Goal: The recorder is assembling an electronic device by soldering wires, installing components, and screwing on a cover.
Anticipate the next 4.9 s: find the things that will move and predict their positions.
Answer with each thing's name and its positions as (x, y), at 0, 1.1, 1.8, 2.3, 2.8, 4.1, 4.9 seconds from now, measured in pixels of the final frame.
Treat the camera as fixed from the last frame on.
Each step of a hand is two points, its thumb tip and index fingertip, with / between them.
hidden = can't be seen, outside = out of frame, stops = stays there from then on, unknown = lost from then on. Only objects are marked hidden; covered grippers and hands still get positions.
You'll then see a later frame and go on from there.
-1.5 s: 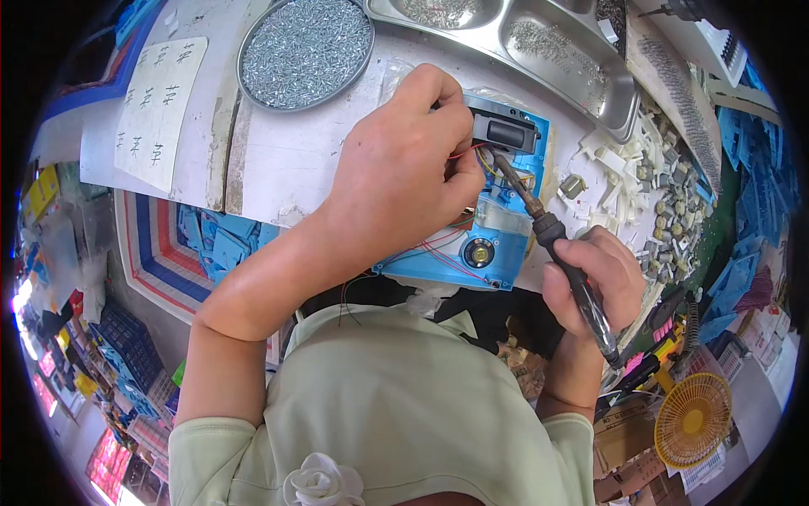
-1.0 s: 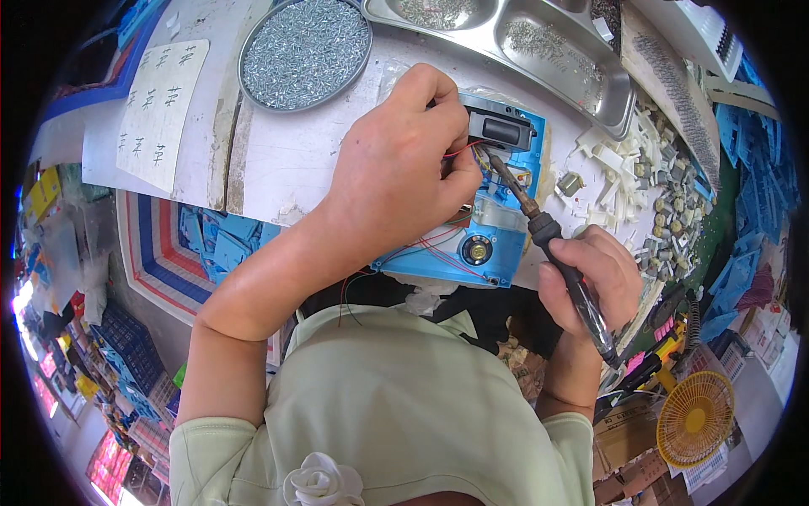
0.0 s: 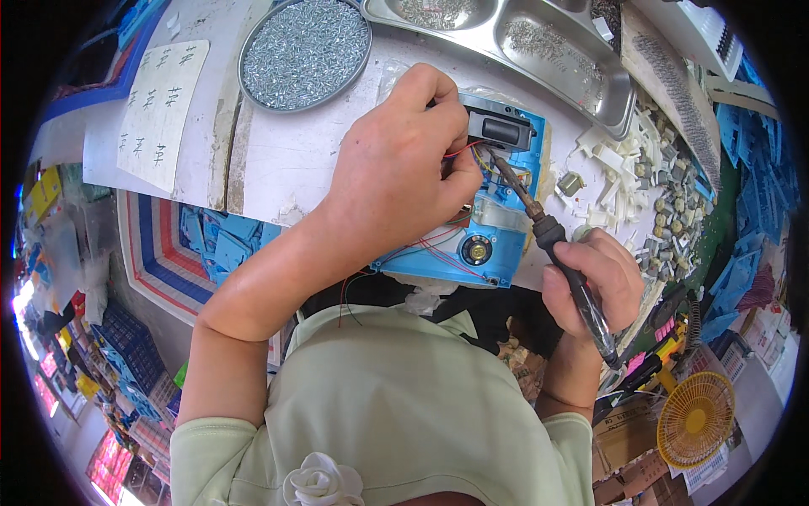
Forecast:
soldering iron: (559, 249) (607, 261) (606, 238) (570, 296) (564, 290) (567, 289) (570, 286)
left hand: (454, 148)/(445, 146) (477, 202)/(486, 187) (478, 220)/(487, 212) (460, 229)/(473, 222) stops
right hand: (540, 260)/(562, 244) (599, 286)/(626, 260) (549, 261)/(597, 233) (565, 306)/(568, 286) (556, 298)/(558, 278) (560, 295)/(563, 273) (563, 295)/(565, 272)

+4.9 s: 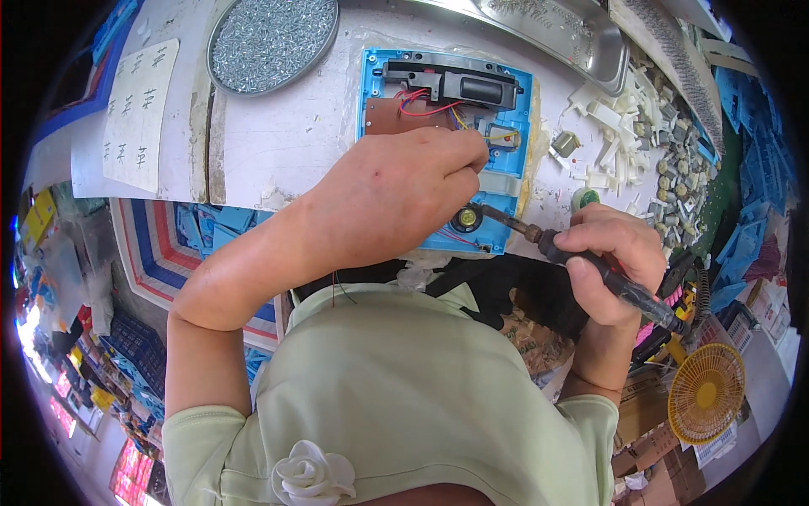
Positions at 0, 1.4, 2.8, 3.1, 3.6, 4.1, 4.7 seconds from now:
soldering iron: (571, 253) (595, 272) (579, 272) (577, 265) (576, 262) (595, 279) (682, 397)
left hand: (452, 198)/(455, 189) (450, 197)/(454, 188) (454, 200)/(464, 192) (454, 202)/(463, 192) (452, 204)/(462, 195) (452, 204)/(465, 194) (436, 192)/(450, 186)
right hand: (565, 263)/(565, 237) (586, 280)/(593, 253) (563, 275)/(568, 249) (562, 271)/(567, 245) (558, 267)/(561, 244) (582, 275)/(587, 248) (688, 394)/(686, 390)

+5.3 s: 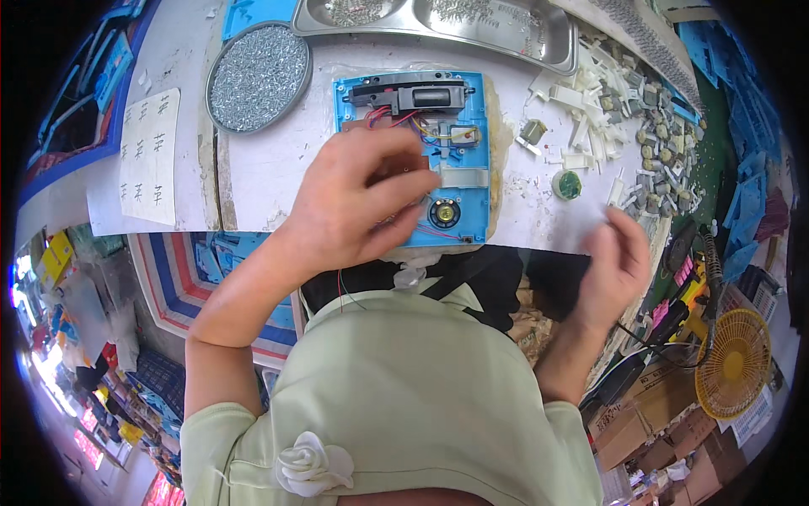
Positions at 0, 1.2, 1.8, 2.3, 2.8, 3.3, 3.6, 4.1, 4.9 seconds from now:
blue plastic cover: hidden hidden hidden hidden hidden hidden (722, 188) (742, 202) (777, 197)
left hand: (406, 203)/(432, 181) (448, 186)/(465, 146) (454, 183)/(468, 142) (433, 143)/(440, 123) (426, 138)/(441, 119) (411, 150)/(435, 132) (431, 131)/(461, 116) (397, 208)/(413, 192) (426, 211)/(434, 145)
right hand: (602, 227)/(608, 211) (497, 128)/(507, 131) (493, 160)/(495, 143) (481, 138)/(494, 142) (509, 125)/(520, 124) (731, 173)/(741, 178) (728, 163)/(733, 165) (730, 163)/(741, 174) unknown

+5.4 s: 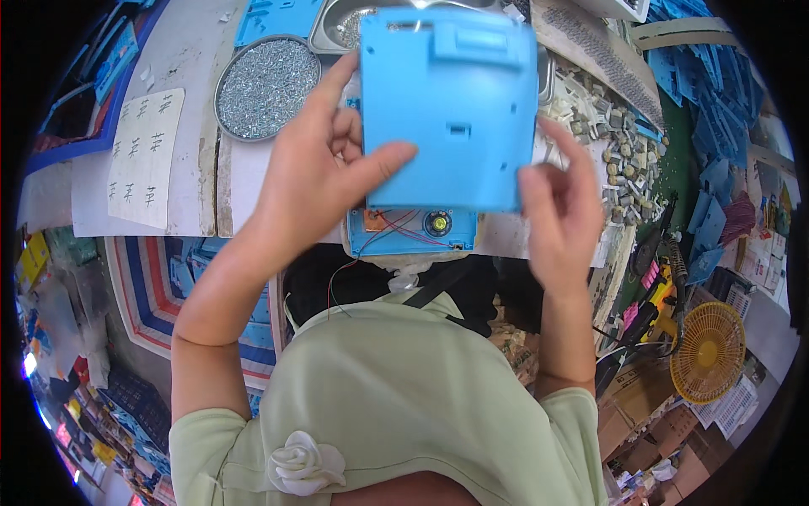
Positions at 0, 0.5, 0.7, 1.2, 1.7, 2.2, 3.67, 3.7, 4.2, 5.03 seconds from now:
blue plastic cover: (447, 111) (424, 166) (430, 166) (417, 172) (424, 170) (413, 173) stops
left hand: (400, 152)/(353, 62) (386, 198)/(369, 121) (387, 196)/(378, 124) (369, 212)/(353, 149) (282, 107)/(278, 91) (269, 93)/(260, 94) (372, 141)/(345, 138) (372, 145)/(344, 140) (267, 91)/(253, 97) (457, 234)/(452, 213)
right hand: (514, 172)/(537, 119) (473, 213)/(479, 170) (479, 219)/(483, 178) (463, 219)/(457, 172) (481, 222)/(462, 177) (307, 74)/(308, 67) (311, 72)/(314, 67) (311, 72)/(313, 67) (478, 155)/(480, 150) (509, 182)/(507, 158)

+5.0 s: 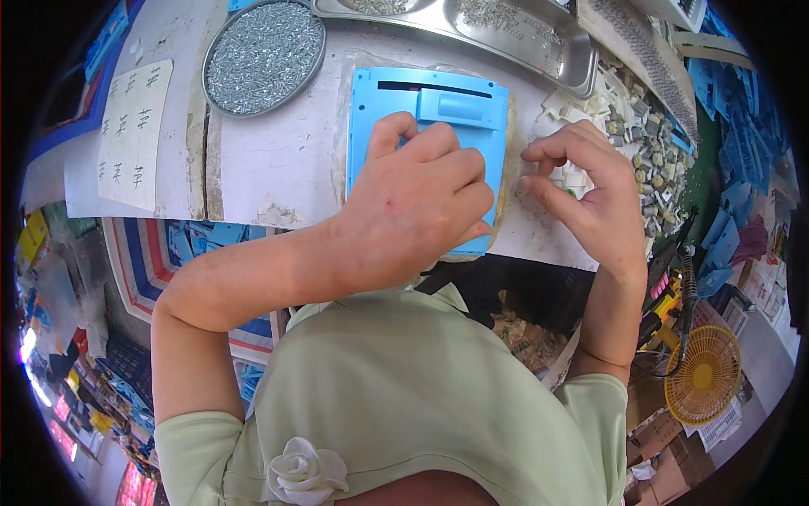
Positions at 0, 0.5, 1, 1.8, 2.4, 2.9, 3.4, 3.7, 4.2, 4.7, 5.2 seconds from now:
gray electric screwdriver: hidden hidden (710, 89) (693, 432) (668, 456) (609, 462) (527, 458) (461, 431) (556, 187) (624, 33) outside
left hand: (469, 233)/(467, 211) (254, 73)/(242, 61) (270, 50)/(256, 50) (455, 240)/(449, 224) (466, 255)/(459, 240) (439, 203)/(421, 198) (426, 202)/(415, 192) (427, 205)/(419, 195) (425, 211)/(418, 205) (426, 216)/(424, 209) (406, 175)/(404, 163)

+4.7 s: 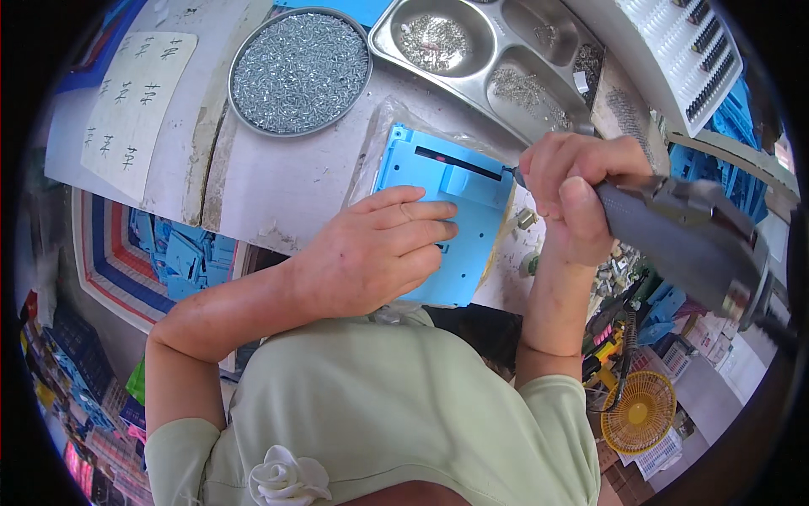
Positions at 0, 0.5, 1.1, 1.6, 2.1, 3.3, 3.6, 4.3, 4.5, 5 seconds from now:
gray electric screwdriver: (645, 221) (634, 344) (576, 136) (609, 222) (567, 322) (476, 455) (465, 463) (545, 456) (622, 351) (595, 364)
left hand: (422, 265)/(423, 261) (418, 233)/(423, 226) (307, 86)/(304, 76) (323, 100)/(310, 101) (378, 188)/(383, 176) (373, 257)/(366, 251) (372, 270)/(378, 260) (407, 247)/(441, 234) (423, 270)/(452, 250) (421, 270)/(451, 247)
right hand: (561, 186)/(581, 171) (582, 446)/(638, 361) (476, 114)/(507, 59) (442, 143)/(487, 126) (539, 343)/(548, 194) (450, 482)/(464, 417) (425, 482)/(446, 409) (487, 446)/(523, 409) (599, 327)/(621, 283) (544, 331)/(565, 311)

